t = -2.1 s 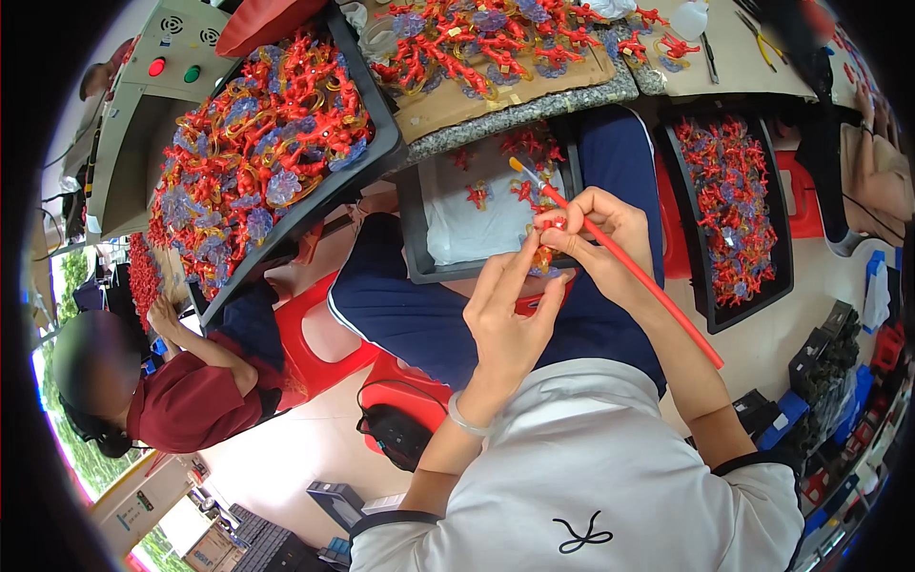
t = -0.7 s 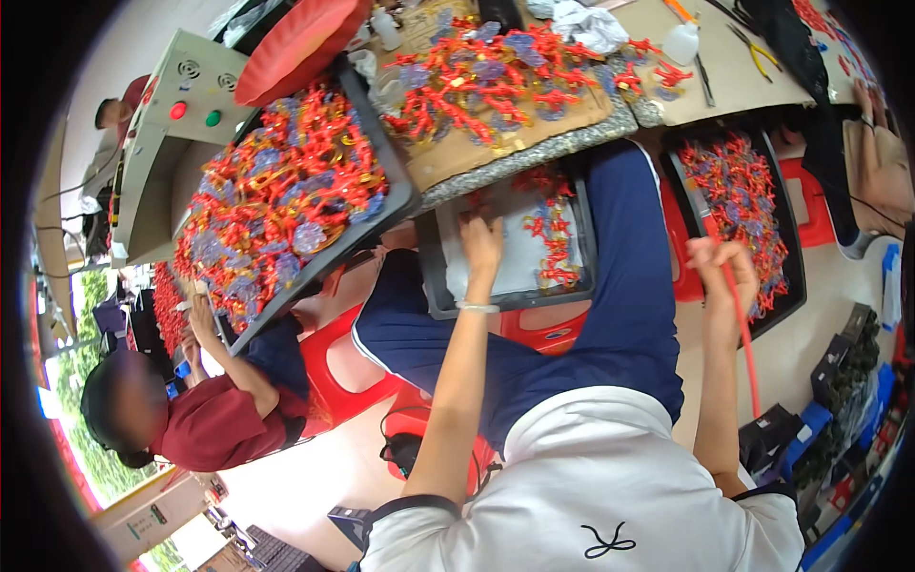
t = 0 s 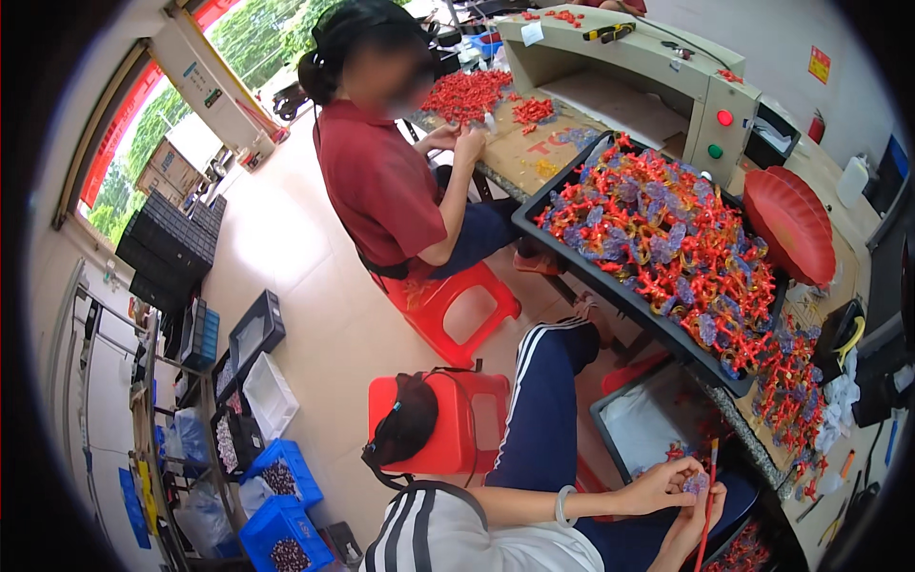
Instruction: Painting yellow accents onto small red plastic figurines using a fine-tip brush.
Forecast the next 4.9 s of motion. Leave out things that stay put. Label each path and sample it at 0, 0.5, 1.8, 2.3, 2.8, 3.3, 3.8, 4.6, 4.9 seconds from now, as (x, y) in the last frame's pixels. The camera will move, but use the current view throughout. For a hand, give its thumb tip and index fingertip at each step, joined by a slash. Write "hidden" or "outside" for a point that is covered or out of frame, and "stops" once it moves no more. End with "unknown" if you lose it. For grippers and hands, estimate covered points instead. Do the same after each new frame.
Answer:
red-handled paintbrush: (708, 512) (709, 508) (711, 527) (706, 521) (711, 527) (732, 541) (751, 536) (739, 524) (737, 523)
red figurine with blue base: (691, 483) (703, 466) (723, 481) (712, 491) (708, 495) (737, 511) (757, 501) (734, 495) (731, 499)
left hand: (691, 501)/(701, 477) (674, 490)/(682, 460) (686, 505)/(697, 484) (671, 514)/(684, 488) (668, 515)/(684, 489) (688, 520)/(718, 500) (705, 495)/(735, 487) (701, 504)/(717, 474) (707, 488)/(706, 480)
right hand: (709, 488)/(710, 490) (706, 480)/(715, 478) (708, 494)/(709, 508) (702, 487)/(711, 503) (704, 486)/(711, 506) (723, 516)/(730, 530) (745, 506)/(754, 521) (733, 491)/(742, 503) (729, 493)/(735, 503)

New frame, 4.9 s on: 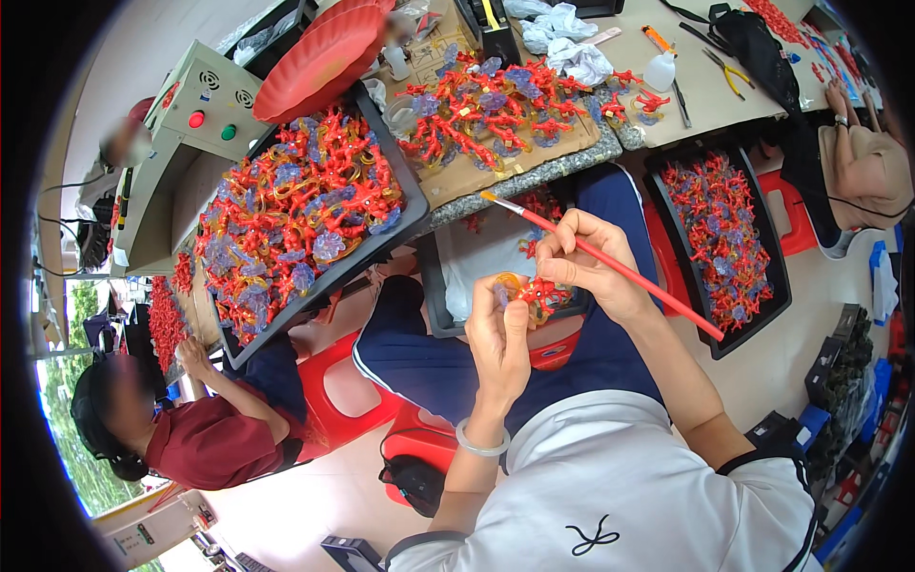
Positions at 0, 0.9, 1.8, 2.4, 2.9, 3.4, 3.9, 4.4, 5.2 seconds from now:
red-handled paintbrush: (603, 259) (608, 265) (689, 312) (699, 296) (634, 315) (632, 315) (623, 308) (620, 304) (596, 284)
red figurine with blue base: (529, 295) (535, 304) (638, 250) hidden hidden hidden hidden hidden hidden
left hand: (522, 296)/(520, 284) (522, 294)/(531, 288) (567, 290)/(554, 254) (489, 267)/(477, 244) (501, 246)/(478, 227) (484, 238)/(472, 218) (493, 252)/(493, 243) (524, 289)/(530, 280) (547, 288)/(532, 265)
right hand: (546, 267)/(571, 253) (546, 290)/(582, 264) (645, 260)/(669, 259) (696, 259)/(699, 270) (608, 293)/(618, 305) (606, 288)/(613, 296) (595, 282)/(604, 292) (592, 283)/(597, 291) (551, 277)/(570, 269)

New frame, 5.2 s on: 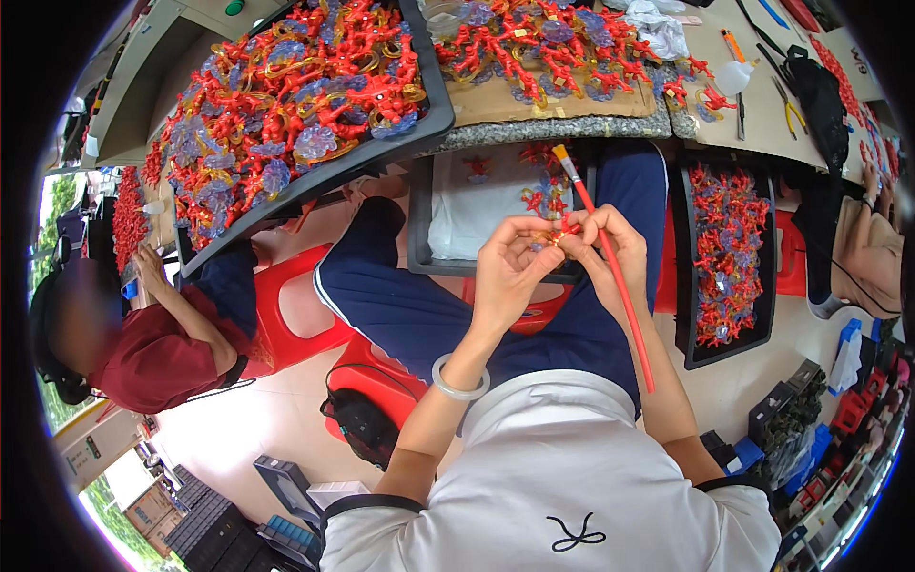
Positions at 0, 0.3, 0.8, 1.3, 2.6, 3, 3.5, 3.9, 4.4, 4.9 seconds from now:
red-handled paintbrush: (612, 263) (624, 261) (641, 284) (643, 275) (753, 315) (647, 289) (607, 291) (612, 292) (617, 302) (633, 301)
red figurine with blue base: (555, 235) (559, 254) (559, 249) (558, 253) hidden hidden hidden hidden hidden hidden
red figurine with blue base: hidden hidden hidden hidden (533, 200) (541, 225) (521, 241) (541, 272) (540, 261) (542, 263)
left hand: (557, 251)/(546, 221) (552, 272)/(550, 250) (549, 264)/(555, 240) (553, 270)/(552, 240) (548, 232)/(554, 211) (547, 230)/(541, 212) (531, 249)/(526, 227) (531, 256)/(546, 257) (543, 266)/(559, 263) (549, 276)/(563, 273)
right hand: (565, 240)/(589, 239) (569, 239)/(595, 246) (581, 241)/(613, 253) (585, 232)/(621, 241) (748, 263)/(754, 287) (621, 248)/(644, 264) (546, 261)/(580, 255) (567, 261)/(604, 268) (569, 258)/(604, 274) (574, 256)/(613, 265)

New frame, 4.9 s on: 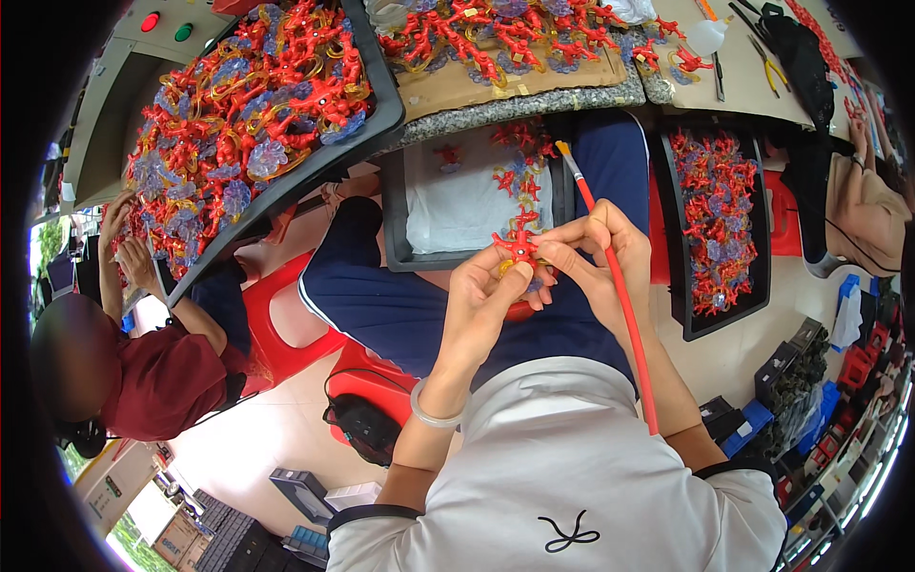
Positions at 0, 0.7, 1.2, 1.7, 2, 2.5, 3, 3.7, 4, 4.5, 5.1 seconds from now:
red-handled paintbrush: (619, 282) (650, 279) (755, 309) (612, 268) (613, 261) (630, 265) (671, 286) (684, 309) (700, 297) (697, 244) (619, 264)
red figurine with blue base: (519, 250) (573, 271) hidden hidden hidden hidden hidden hidden hidden hidden hidden
red figurine with blue base: (526, 217) (526, 217) (526, 217) (524, 224) (518, 235) (532, 252) (513, 239) (522, 247) (526, 252) (536, 253) (549, 280)
left hand: (528, 263)/(543, 258) (584, 287)/(560, 238) (519, 239)/(510, 218) (525, 241)/(508, 218) (510, 247)/(495, 219) (525, 265)/(532, 251) (510, 263)/(515, 245) (515, 269)/(522, 254) (517, 274)/(525, 257) (529, 277)/(538, 258) (520, 261)/(559, 260)
right hand: (552, 240)/(595, 246) (589, 255)/(628, 254) (752, 249)/(764, 269) (560, 234)/(597, 239) (544, 229)/(587, 234) (564, 232)/(598, 229) (609, 307)/(581, 270) (604, 324)/(601, 293) (594, 317)/(603, 294) (614, 274)/(608, 273) (558, 260)/(585, 254)

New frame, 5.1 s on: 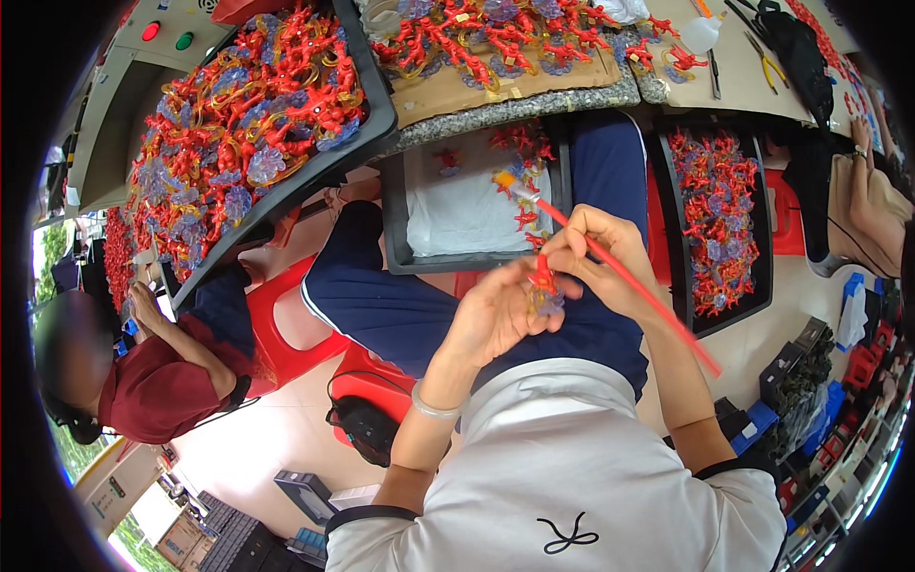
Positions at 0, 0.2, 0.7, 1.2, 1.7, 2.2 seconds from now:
red-handled paintbrush: (612, 265) (611, 271) (631, 270) (625, 264) (629, 269) (634, 257)
red figurine with blue base: (543, 282) (551, 271) (544, 264) (526, 268) (534, 257) (550, 269)
left hand: (515, 263)/(553, 262) (505, 253)/(528, 241) (512, 247)/(533, 252) (498, 242)/(522, 253) (541, 279)/(531, 245) (546, 293)/(528, 245)
right hand: (551, 262)/(578, 256) (551, 245)/(583, 250) (562, 240)/(600, 242) (548, 246)/(591, 242) stops

